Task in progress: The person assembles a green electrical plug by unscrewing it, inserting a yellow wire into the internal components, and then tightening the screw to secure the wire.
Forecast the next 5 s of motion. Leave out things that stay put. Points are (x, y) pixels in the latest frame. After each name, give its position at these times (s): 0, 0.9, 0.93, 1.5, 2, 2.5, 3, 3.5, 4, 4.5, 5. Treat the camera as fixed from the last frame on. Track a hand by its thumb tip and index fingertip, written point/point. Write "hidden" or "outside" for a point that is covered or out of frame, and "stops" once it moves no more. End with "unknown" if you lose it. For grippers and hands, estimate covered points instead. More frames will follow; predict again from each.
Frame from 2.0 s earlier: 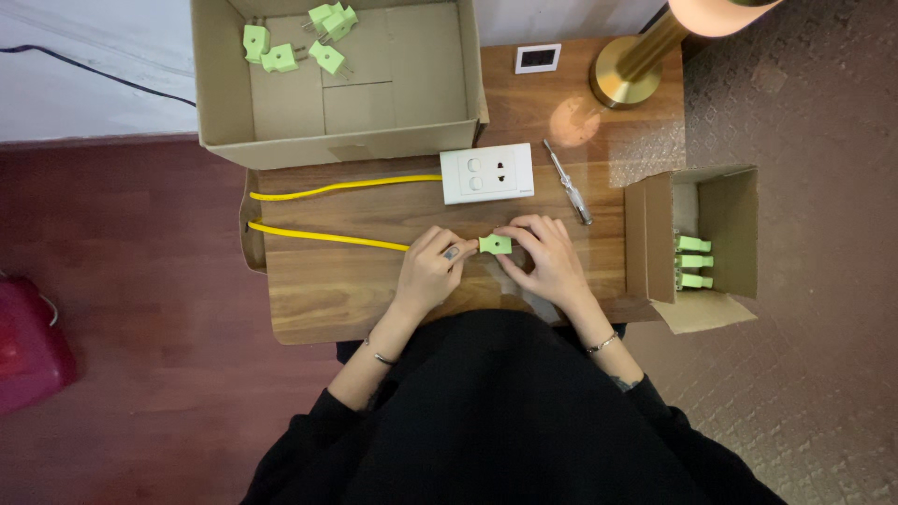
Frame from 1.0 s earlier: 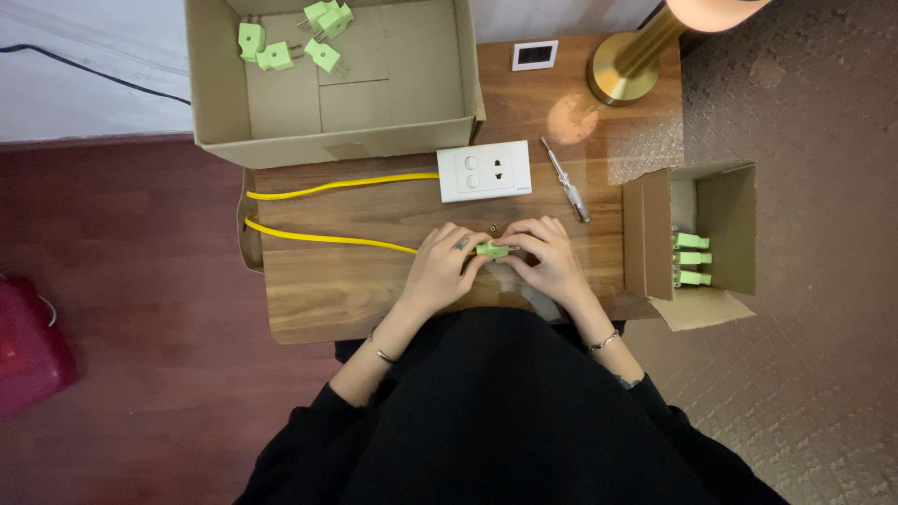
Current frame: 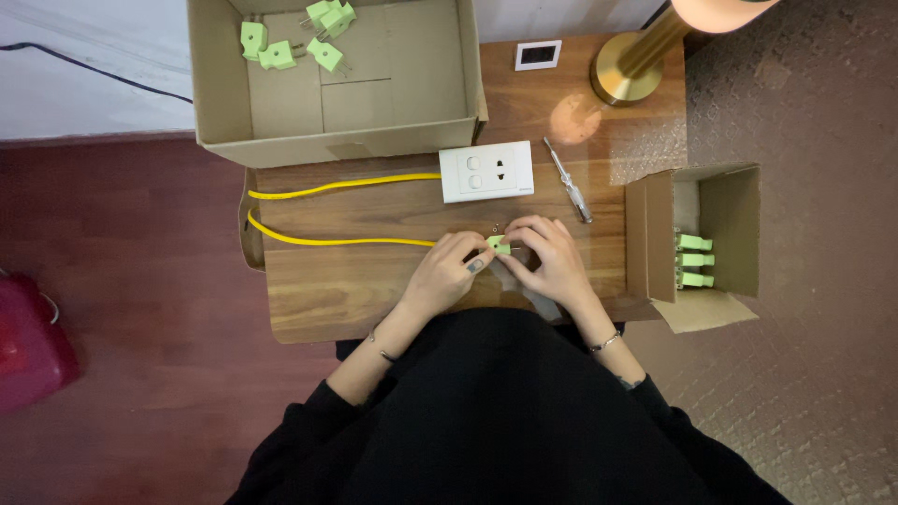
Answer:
green electrical plug: (498, 245) (495, 247) (495, 247) (495, 246) (498, 247) (502, 246) (501, 246) (498, 246) (500, 245) (489, 220) (486, 215)
left hand: (488, 255)/(490, 255) (477, 238)/(482, 237) (476, 237)/(480, 236) (480, 233)/(475, 233) (489, 244)/(484, 241) (494, 252)/(492, 246) (490, 258)/(492, 251) (485, 256)/(493, 251) (488, 253)/(493, 245) (487, 235)/(484, 220) (484, 229)/(481, 216)
right hand: (499, 257)/(504, 243) (499, 257)/(498, 237) (498, 257)/(498, 237) (497, 257)/(500, 237) (497, 255)/(499, 237) (498, 257)/(500, 237) (497, 256)/(498, 236) (498, 256)/(499, 237) (500, 259)/(505, 232) (513, 227)/(512, 219) (502, 227)/(504, 226)

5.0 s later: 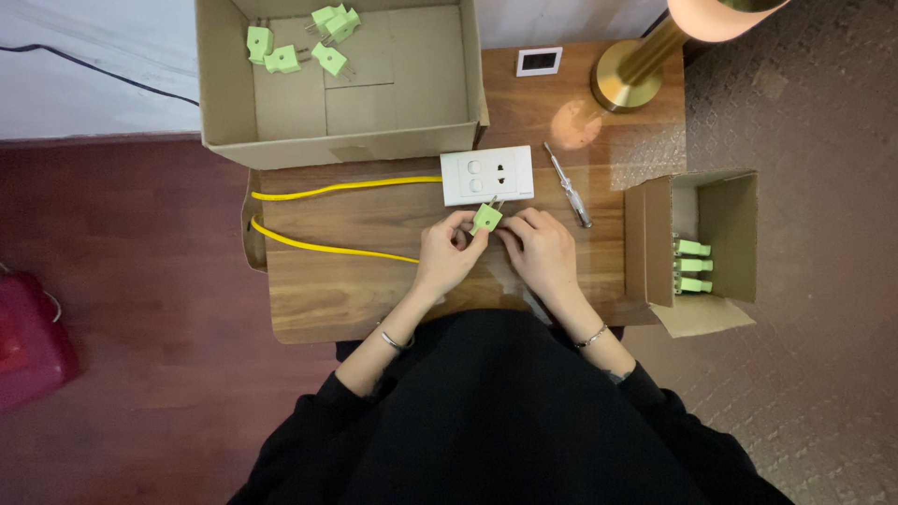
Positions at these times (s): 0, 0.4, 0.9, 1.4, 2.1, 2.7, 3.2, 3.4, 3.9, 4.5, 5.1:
clear-handled screwdriver: (568, 187) (568, 187) (568, 187) (568, 187) (566, 186) (578, 219) (533, 246) (533, 245) (527, 243) stops
right hand: (502, 231)/(504, 230) (508, 229)/(507, 227) (497, 227)/(496, 229) (490, 225)/(489, 226) (567, 204)/(584, 199) (582, 228)/(588, 220) (537, 254)/(543, 249) (539, 251)/(542, 248) (529, 252)/(533, 248) stops

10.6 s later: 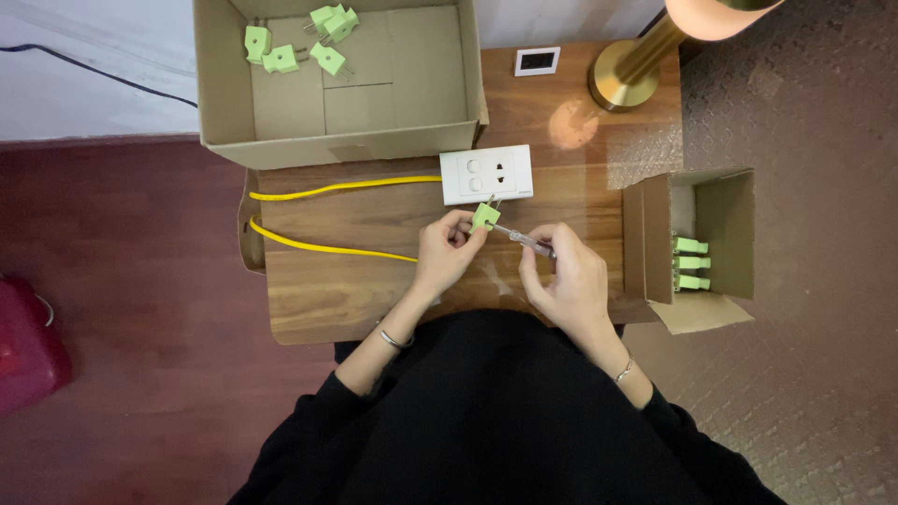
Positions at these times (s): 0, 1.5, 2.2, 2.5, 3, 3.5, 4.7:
clear-handled screwdriver: (522, 238) (523, 239) (523, 237) (523, 236) (532, 233) (571, 197) (565, 192)
right hand: (528, 250)/(531, 239) (524, 241)/(544, 246) (526, 246)/(533, 238) (521, 238)/(536, 241) (533, 233)/(544, 236) (569, 212)/(584, 213) (504, 229)/(494, 220)

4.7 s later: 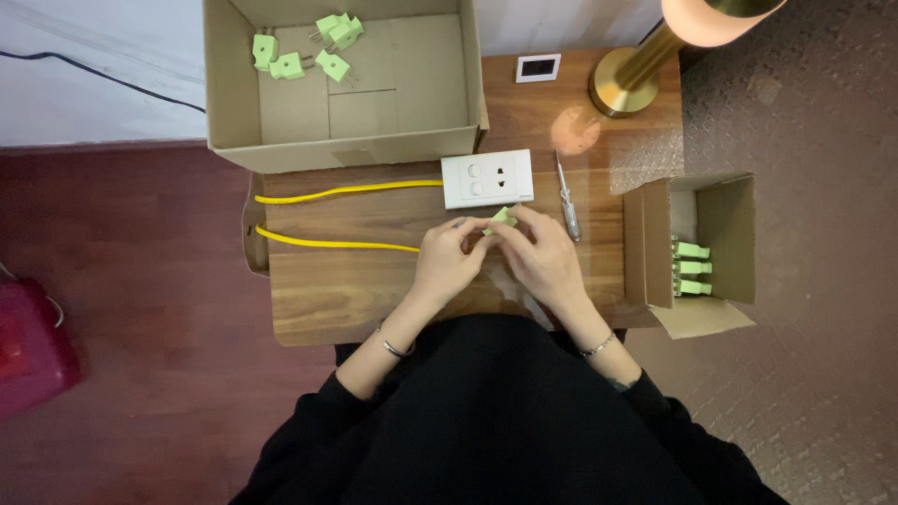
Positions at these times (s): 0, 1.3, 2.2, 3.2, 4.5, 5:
green electrical plug: (501, 220) (511, 174) stops
yellow cable: (352, 245) (378, 200) stops
left hand: (490, 239)/(491, 226) (484, 202)/(459, 174) (480, 200)/(474, 171) (480, 199)/(471, 171) (461, 188)/(461, 168) (480, 204)/(471, 165)
right hand: (505, 234)/(495, 225) (498, 182)/(507, 163) stops

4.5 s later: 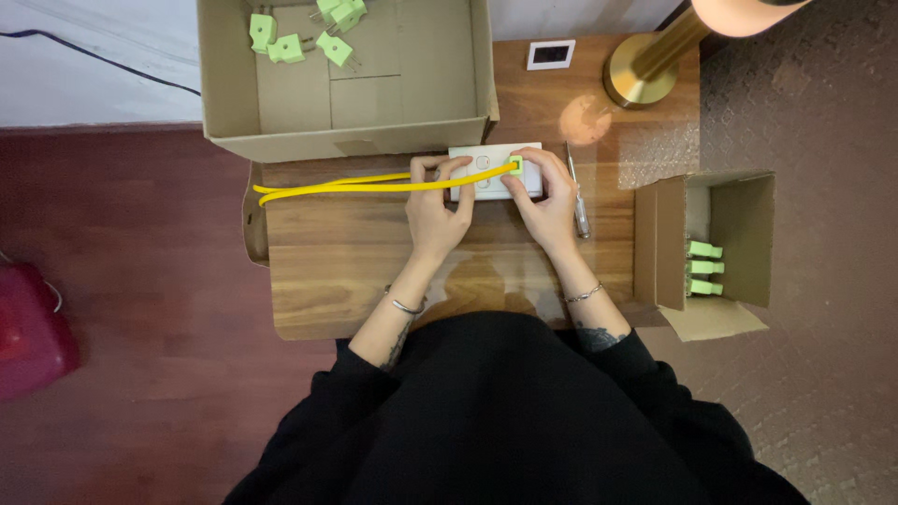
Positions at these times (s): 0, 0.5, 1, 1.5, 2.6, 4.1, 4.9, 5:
left hand: (469, 181)/(470, 160) (489, 197)/(480, 156) stops

